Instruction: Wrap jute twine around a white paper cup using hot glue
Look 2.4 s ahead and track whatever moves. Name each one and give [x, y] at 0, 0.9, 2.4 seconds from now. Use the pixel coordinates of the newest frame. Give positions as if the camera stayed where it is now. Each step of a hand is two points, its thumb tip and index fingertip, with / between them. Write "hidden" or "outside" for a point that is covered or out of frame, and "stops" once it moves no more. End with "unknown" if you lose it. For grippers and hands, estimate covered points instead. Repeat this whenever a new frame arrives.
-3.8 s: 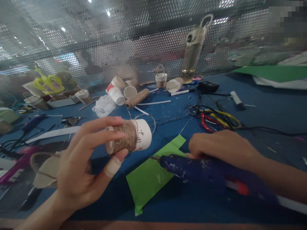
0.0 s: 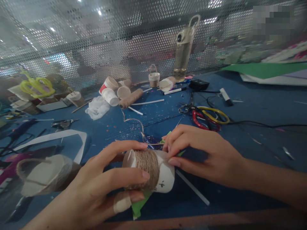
white paper cup wrapped in twine: [150, 171] [150, 167] [120, 136]
blue hot glue gun: [154, 143] [154, 143] [199, 159]
jute twine strand: [154, 144] [147, 140] [151, 123]
left hand: [136, 185]/[144, 178] [137, 182]/[148, 185] [116, 146]/[120, 127]
right hand: [167, 162]/[171, 161] [166, 164]/[172, 164] [190, 153]/[188, 149]

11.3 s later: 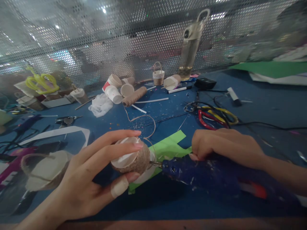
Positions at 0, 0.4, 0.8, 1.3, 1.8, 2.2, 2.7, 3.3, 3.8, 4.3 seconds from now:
white paper cup wrapped in twine: [134, 157] [124, 144] [128, 148] [144, 174] [137, 166] [141, 172] [148, 180] [153, 186] [155, 189] [144, 175]
blue hot glue gun: [221, 177] [215, 167] [177, 164] [178, 179] stops
jute twine strand: [153, 125] [153, 125] [153, 125] [153, 125] [156, 138] [155, 136] [158, 137] [158, 139] [158, 139] [155, 130]
left hand: [127, 164]/[138, 148] [122, 152]/[128, 132] [123, 156]/[126, 134] [132, 186]/[143, 156] [135, 175]/[141, 150] [137, 181]/[145, 158] [143, 195]/[147, 170] [146, 215]/[151, 184] [148, 221]/[162, 181] [134, 192]/[152, 168]
right hand: [197, 148]/[201, 162] [198, 144]/[202, 157] [182, 168]/[166, 152] [182, 167]/[156, 149] [179, 177]/[179, 176] [177, 166]/[178, 168] [175, 168]/[178, 172] [174, 168]/[179, 176] [172, 174]/[177, 178] [183, 152]/[175, 152]

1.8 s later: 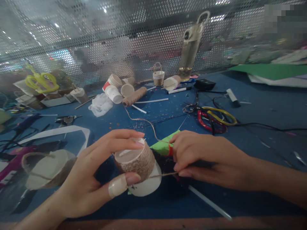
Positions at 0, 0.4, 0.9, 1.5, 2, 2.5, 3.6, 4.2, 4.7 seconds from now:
white paper cup wrapped in twine: [138, 165] [141, 171] [149, 178] [154, 184] [155, 188] [145, 173] [127, 148] [129, 150] [141, 150]
blue hot glue gun: [174, 176] [174, 176] [174, 176] [174, 176] [174, 176] [174, 176] [185, 143] [217, 111] [227, 126]
jute twine strand: [156, 137] [156, 136] [158, 137] [158, 138] [159, 139] [155, 129] [155, 129] [160, 114] [140, 118]
light green paper strip: [162, 146] [162, 146] [162, 146] [162, 146] [162, 146] [162, 146] [170, 153] [168, 146] [168, 146]
left hand: [136, 173]/[142, 149] [137, 179]/[145, 157] [143, 194]/[148, 169] [146, 212]/[151, 182] [148, 219]/[163, 180] [135, 191]/[152, 167] [118, 161]/[118, 136] [122, 160]/[134, 138] [126, 168]/[144, 175]
right hand: [178, 176]/[178, 175] [177, 165]/[178, 167] [175, 168]/[177, 171] [174, 167]/[178, 175] [172, 173]/[177, 177] [183, 151]/[175, 152] [187, 147]/[180, 142] [193, 119]/[216, 141] [189, 130]/[188, 135]

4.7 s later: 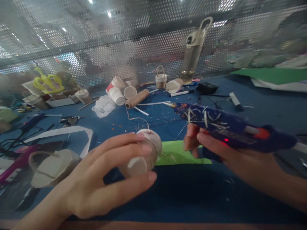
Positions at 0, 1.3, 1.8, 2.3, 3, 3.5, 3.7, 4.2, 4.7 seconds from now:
white paper cup wrapped in twine: [144, 152] hidden [146, 158] [134, 146] [133, 147] [136, 149] [138, 152] stops
blue hot glue gun: [230, 130] [198, 130] [216, 123] [220, 149] [209, 159] [216, 172] [218, 176] [221, 177] [221, 183]
jute twine strand: [144, 120] [163, 151] [183, 174] [152, 124] stops
right hand: [192, 133]/[191, 138] [188, 148]/[168, 140] [202, 139]/[192, 152] [187, 153]/[195, 155] [188, 164]/[200, 168] [195, 174]/[211, 169] [197, 176]/[210, 170] [197, 177]/[214, 169] [202, 168]/[207, 168]

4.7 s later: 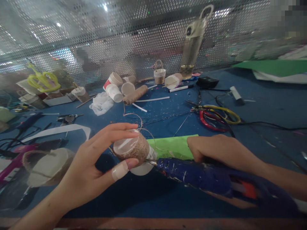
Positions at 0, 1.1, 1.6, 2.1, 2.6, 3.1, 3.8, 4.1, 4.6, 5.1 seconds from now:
white paper cup wrapped in twine: [135, 151] [134, 151] [133, 153] [136, 155] [141, 161] [135, 152] [145, 164] [147, 166] [153, 172] [157, 177]
blue hot glue gun: [220, 179] [218, 172] [219, 168] [201, 143] [185, 120] [198, 113] [196, 116] [194, 117] [193, 124] [194, 124]
jute twine strand: [142, 125] [142, 125] [142, 125] [142, 125] [140, 121] [158, 121] [159, 124] [160, 127] [158, 131] [158, 130]
left hand: [131, 156]/[138, 138] [123, 156]/[135, 139] [122, 155]/[133, 142] [125, 160]/[132, 141] [128, 173]/[133, 149] [133, 156]/[134, 136] [136, 169]/[137, 141] [135, 172]/[135, 142] [138, 185]/[138, 154] [143, 186]/[146, 146]
right hand: [201, 164]/[205, 164] [197, 169]/[213, 164] [194, 167]/[212, 163] unknown

